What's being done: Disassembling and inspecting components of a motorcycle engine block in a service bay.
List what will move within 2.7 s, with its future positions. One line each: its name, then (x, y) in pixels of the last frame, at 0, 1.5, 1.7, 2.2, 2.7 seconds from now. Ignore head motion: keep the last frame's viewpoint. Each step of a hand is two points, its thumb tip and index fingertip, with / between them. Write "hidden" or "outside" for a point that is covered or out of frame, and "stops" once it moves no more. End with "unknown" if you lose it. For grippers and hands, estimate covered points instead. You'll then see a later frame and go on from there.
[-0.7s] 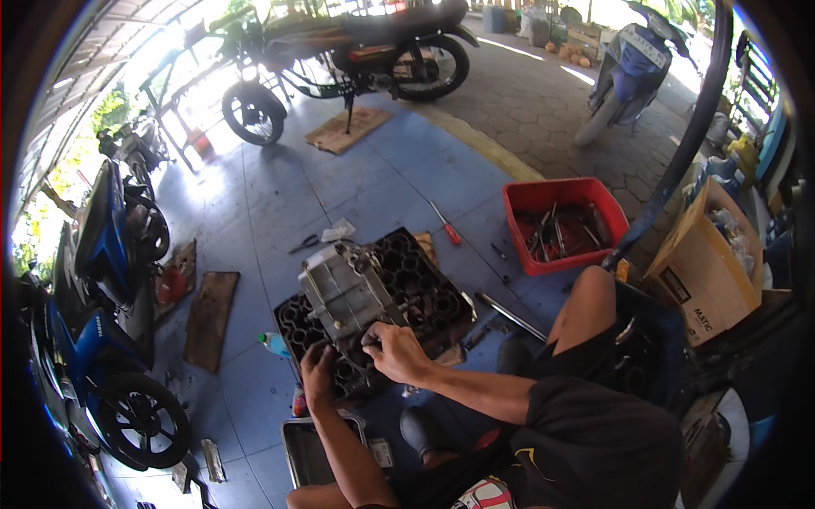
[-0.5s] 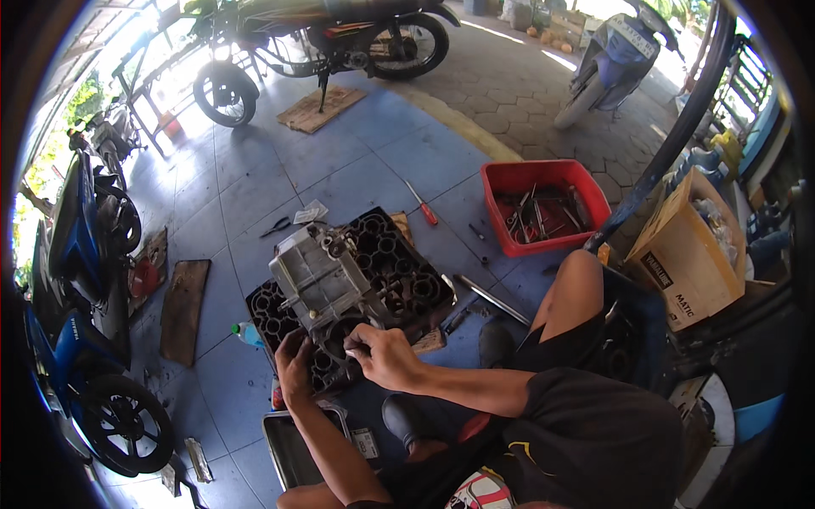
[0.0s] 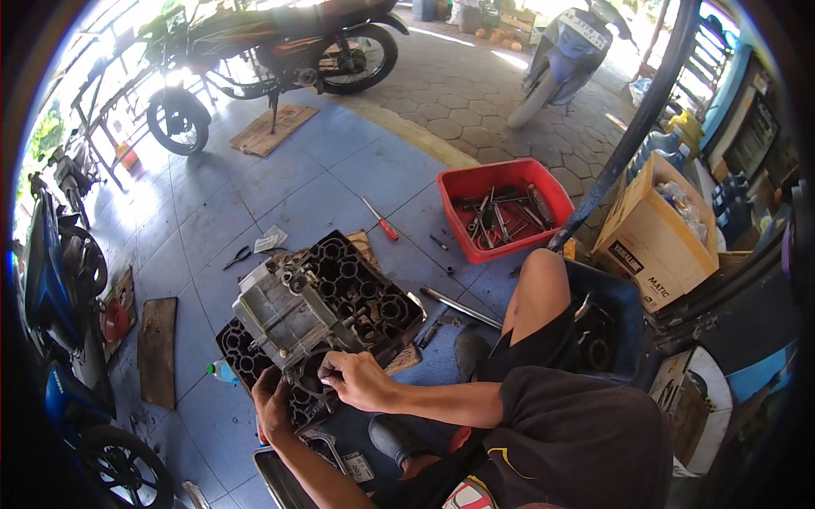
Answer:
red plastic tool tub: (504, 209) (482, 242) (473, 239) (470, 244) (497, 224)
large rectangular metal tray: (290, 478) (290, 478) (290, 478) (317, 486) (310, 488)
left hand: (285, 375)/(286, 367) (346, 489)/outside (353, 483)/(305, 503) outside outside/(312, 508)
right hand: (326, 379)/(326, 373) (477, 232)/(488, 219) (471, 221)/(479, 207) (471, 200)/(476, 189) (526, 226)/(527, 224)

